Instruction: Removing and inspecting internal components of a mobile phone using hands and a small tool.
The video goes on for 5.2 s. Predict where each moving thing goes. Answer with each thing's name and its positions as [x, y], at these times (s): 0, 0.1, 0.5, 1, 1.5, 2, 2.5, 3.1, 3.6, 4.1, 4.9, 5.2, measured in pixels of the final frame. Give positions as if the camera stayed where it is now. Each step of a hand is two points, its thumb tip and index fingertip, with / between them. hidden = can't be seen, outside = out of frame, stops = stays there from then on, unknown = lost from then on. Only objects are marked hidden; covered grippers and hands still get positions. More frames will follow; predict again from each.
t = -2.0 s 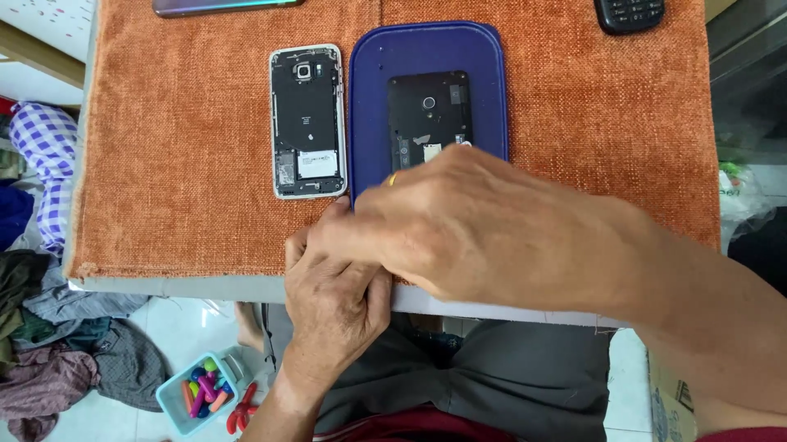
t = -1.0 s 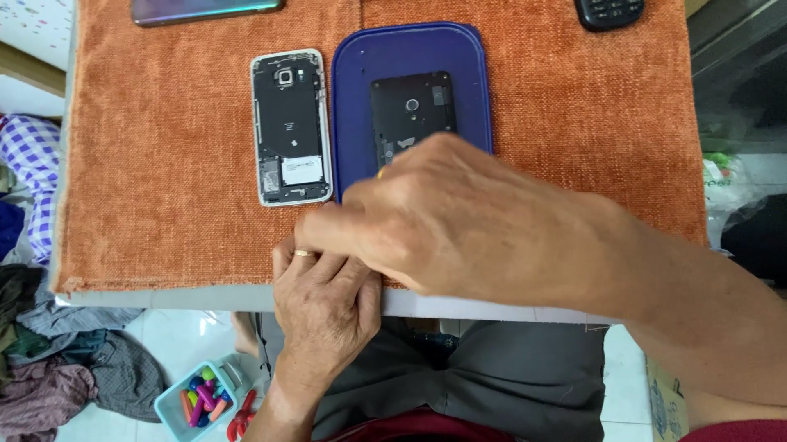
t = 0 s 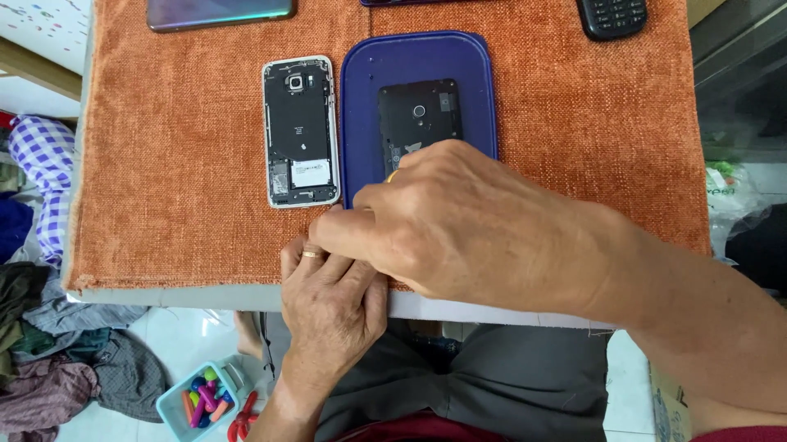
left hand: [379, 267]/[386, 240] [377, 266]/[382, 245] [381, 262]/[379, 237] [383, 265]/[388, 249] [376, 264]/[387, 243] [375, 264]/[387, 241] [378, 265]/[390, 238] [379, 266]/[384, 253] [378, 258]/[384, 222] [381, 259]/[381, 218] [380, 264]/[388, 224] [378, 263]/[387, 224]
right hand: [364, 244]/[368, 249] [376, 252]/[357, 272] [368, 289]/[337, 288] [361, 263]/[303, 265] [361, 258]/[322, 246] [373, 279]/[315, 265] [360, 266]/[327, 248] [366, 271]/[330, 273] [370, 260]/[357, 262] [370, 263]/[340, 259] [370, 268]/[329, 247] [364, 256]/[349, 248]

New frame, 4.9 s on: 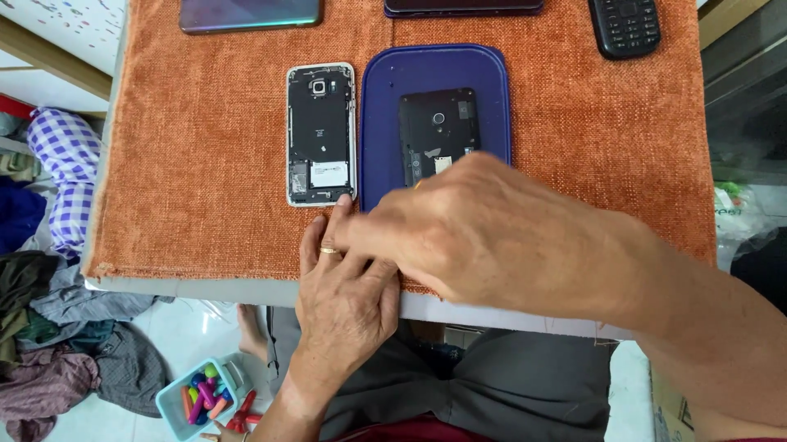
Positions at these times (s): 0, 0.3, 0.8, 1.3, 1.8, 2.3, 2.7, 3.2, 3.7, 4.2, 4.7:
right hand: [393, 265]/[356, 242] [387, 254]/[376, 244] [404, 254]/[366, 243] [381, 242]/[374, 235] [393, 255]/[356, 238] [396, 266]/[353, 241] [385, 258]/[361, 236] [421, 260]/[396, 282] [390, 257]/[368, 240] [408, 270]/[359, 259] [391, 256]/[362, 238]

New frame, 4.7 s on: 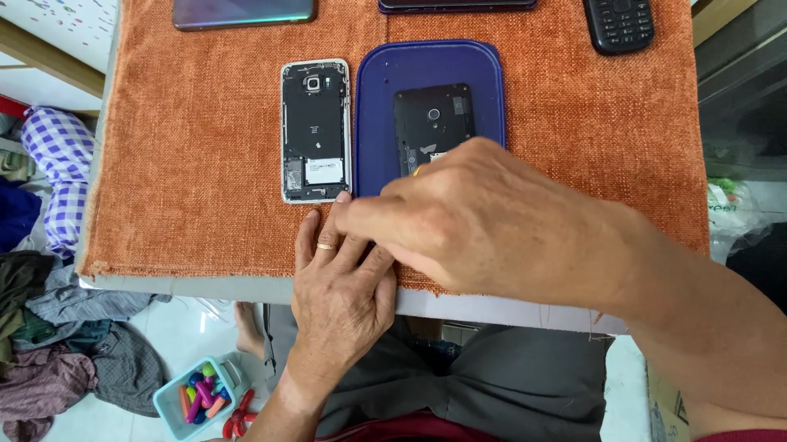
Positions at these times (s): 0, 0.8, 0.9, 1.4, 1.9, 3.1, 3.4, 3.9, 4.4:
left hand: [386, 261]/[403, 226] [388, 259]/[382, 210] [384, 263]/[400, 223] [386, 265]/[403, 225] [387, 264]/[394, 230] [387, 266]/[400, 228] [386, 264]/[403, 227] [388, 268]/[395, 228] [388, 267]/[404, 231]
right hand: [386, 251]/[356, 233] [410, 272]/[333, 254] [375, 249]/[355, 239] [400, 252]/[386, 259] [391, 259]/[387, 264] [394, 259]/[370, 262] [385, 249]/[366, 239] [403, 268]/[369, 273] [393, 256]/[359, 235]

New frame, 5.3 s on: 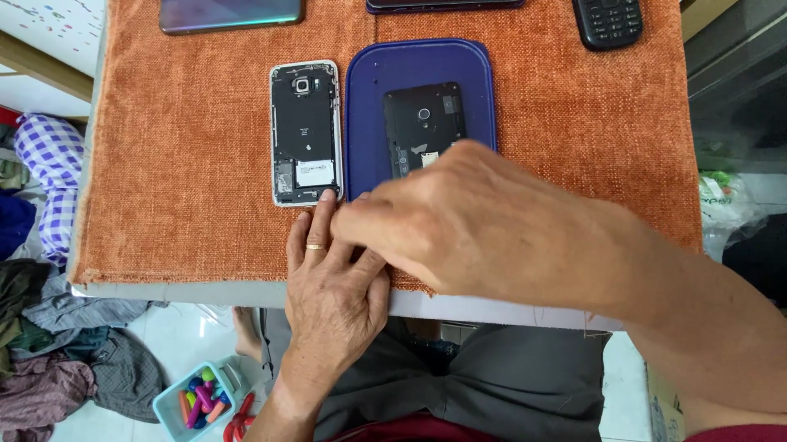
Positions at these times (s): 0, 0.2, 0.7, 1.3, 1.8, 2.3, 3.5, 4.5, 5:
left hand: [381, 264]/[395, 223] [385, 266]/[387, 226] [381, 266]/[397, 224] [381, 265]/[396, 230] [385, 266]/[397, 224] [381, 268]/[398, 226] [386, 265]/[388, 227] [384, 266]/[400, 223] [399, 264]/[401, 227]
right hand: [383, 257]/[381, 252] [392, 273]/[358, 271] [384, 254]/[373, 255] [373, 249]/[374, 239] [393, 266]/[379, 262] [378, 246]/[373, 246] [379, 250]/[355, 247] [398, 260]/[378, 244] [382, 254]/[317, 233]

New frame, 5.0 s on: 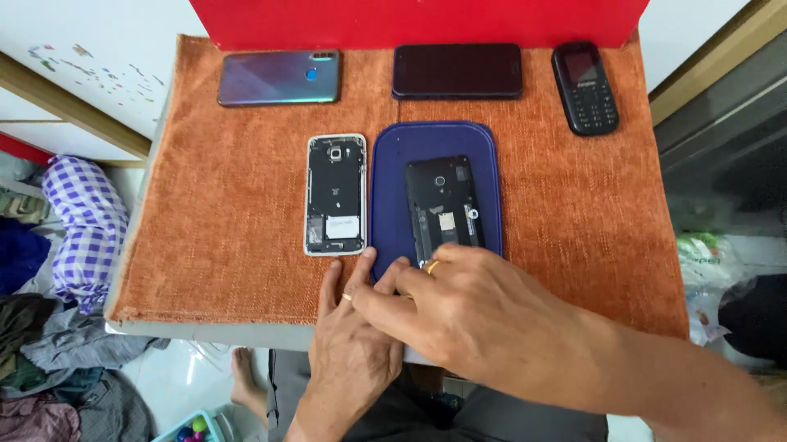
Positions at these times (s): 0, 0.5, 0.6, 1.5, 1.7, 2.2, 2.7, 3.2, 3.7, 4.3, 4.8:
small brass screwdriver: hidden hidden hidden [422, 274] [420, 273] [415, 270] [409, 266] [409, 273] [409, 280] [406, 275] hidden
left hand: [406, 317]/[409, 283] [415, 311]/[416, 275] [427, 302]/[418, 279] [397, 294]/[420, 263] [401, 303]/[415, 258] [400, 300]/[415, 257] stops
right hand: [404, 306]/[353, 286] [419, 330]/[394, 299] [425, 301]/[399, 274] [428, 281]/[395, 271] [415, 274]/[392, 260] [413, 287]/[384, 280] [409, 270]/[381, 260] [404, 287]/[370, 277] [411, 283]/[371, 278] [412, 279]/[371, 265] [399, 279]/[370, 268]

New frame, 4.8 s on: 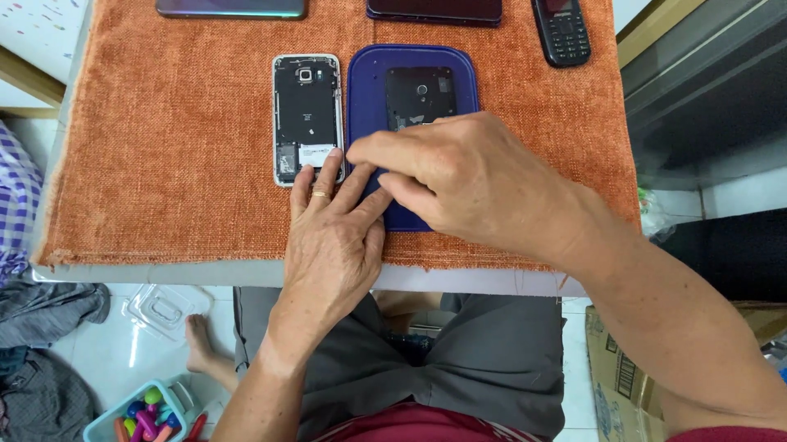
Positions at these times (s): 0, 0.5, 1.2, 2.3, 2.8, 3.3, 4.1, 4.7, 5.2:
black smartphone with back cover removed: [423, 119] [423, 119] [423, 119] [423, 119] [423, 119] [423, 119] [423, 119] [423, 119] [436, 139]
small brass screwdriver: hidden hidden hidden hidden hidden hidden [408, 172] [468, 143] [489, 125]
left hand: [374, 221]/[391, 181] [374, 220]/[392, 177] [376, 221]/[391, 178] [373, 220]/[390, 179] [372, 220]/[390, 178] [372, 215]/[385, 176] [374, 220]/[390, 178] [374, 214]/[381, 184] [426, 190]/[417, 151]
right hand: [390, 179]/[361, 161] [401, 189]/[361, 167] [402, 176]/[372, 158] [400, 185]/[341, 158] [403, 187]/[344, 166] [394, 165]/[355, 141] [398, 172]/[365, 125] [451, 114]/[441, 45] [503, 82]/[509, 14]

